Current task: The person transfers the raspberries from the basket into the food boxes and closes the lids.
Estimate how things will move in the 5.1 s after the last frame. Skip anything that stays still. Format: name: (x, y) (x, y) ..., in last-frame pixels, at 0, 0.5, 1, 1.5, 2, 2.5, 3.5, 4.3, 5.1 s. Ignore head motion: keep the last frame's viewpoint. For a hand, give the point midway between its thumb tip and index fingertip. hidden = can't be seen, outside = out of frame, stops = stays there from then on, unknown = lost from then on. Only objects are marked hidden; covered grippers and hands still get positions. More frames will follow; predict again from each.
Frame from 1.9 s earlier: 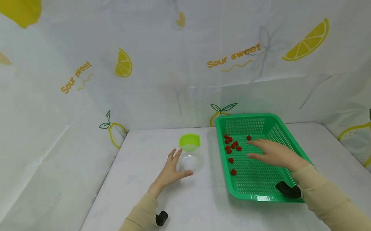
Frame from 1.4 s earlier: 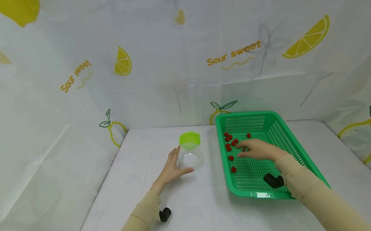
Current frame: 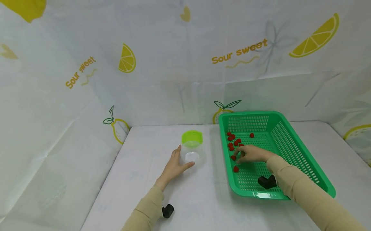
red raspberry: (234, 158) (234, 158) (234, 158) (234, 159) (235, 163) (235, 161) (236, 155) (232, 150) (216, 144)
right hand: (240, 161) (241, 162) (240, 160) (239, 162) (240, 165) (239, 164) (242, 158) (239, 152) (222, 147)

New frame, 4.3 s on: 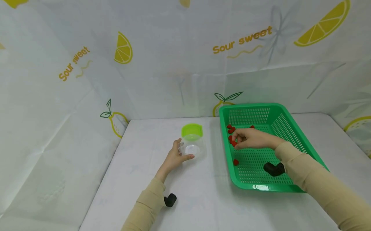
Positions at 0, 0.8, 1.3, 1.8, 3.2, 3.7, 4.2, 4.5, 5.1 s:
red raspberry: (234, 144) (217, 138) (202, 135) (193, 134) (189, 143) (189, 142) (190, 147) stops
right hand: (240, 146) (223, 141) (207, 136) (198, 135) (193, 145) (193, 144) stops

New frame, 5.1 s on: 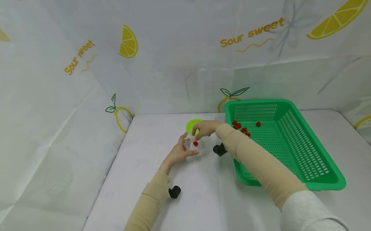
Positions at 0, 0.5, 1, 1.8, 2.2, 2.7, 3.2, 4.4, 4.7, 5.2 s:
red raspberry: (241, 159) (241, 159) (241, 159) (241, 159) (241, 159) (240, 158) (240, 155) (244, 141) (234, 136) (212, 127)
right hand: (199, 138) (209, 129) (232, 131) (244, 149) (246, 156) (246, 158) (247, 157) (252, 142) (241, 137) (219, 127)

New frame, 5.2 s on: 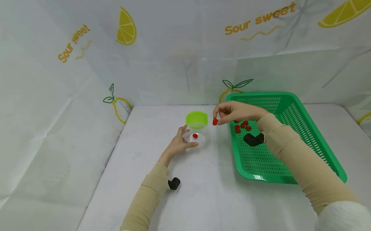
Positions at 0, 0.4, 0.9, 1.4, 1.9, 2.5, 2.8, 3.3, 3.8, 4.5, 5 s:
red raspberry: (214, 121) (204, 119) (198, 120) (199, 129) (201, 132) (202, 132) (201, 143) stops
right hand: (221, 121) (209, 119) (203, 120) (203, 129) (205, 131) (205, 132) (205, 131) (206, 131) (204, 129) (215, 119) (237, 114)

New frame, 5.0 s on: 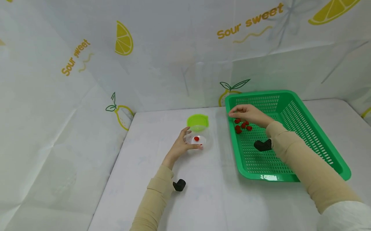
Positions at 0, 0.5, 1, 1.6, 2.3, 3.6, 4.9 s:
red raspberry: (249, 128) (249, 128) (249, 128) (249, 128) (248, 129) (249, 125) (220, 117)
right hand: (235, 115) (248, 120) (252, 123) (255, 127) (254, 129) (256, 126) (227, 118)

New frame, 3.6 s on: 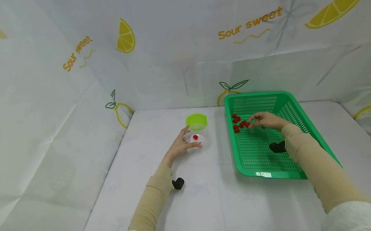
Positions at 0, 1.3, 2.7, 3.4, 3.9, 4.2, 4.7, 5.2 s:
red raspberry: (248, 124) (220, 116) (200, 122) (200, 124) (198, 125) (198, 126) (198, 128) (199, 131)
right hand: (254, 125) (226, 116) (206, 122) (205, 123) (204, 125) (204, 126) (204, 128) (206, 131)

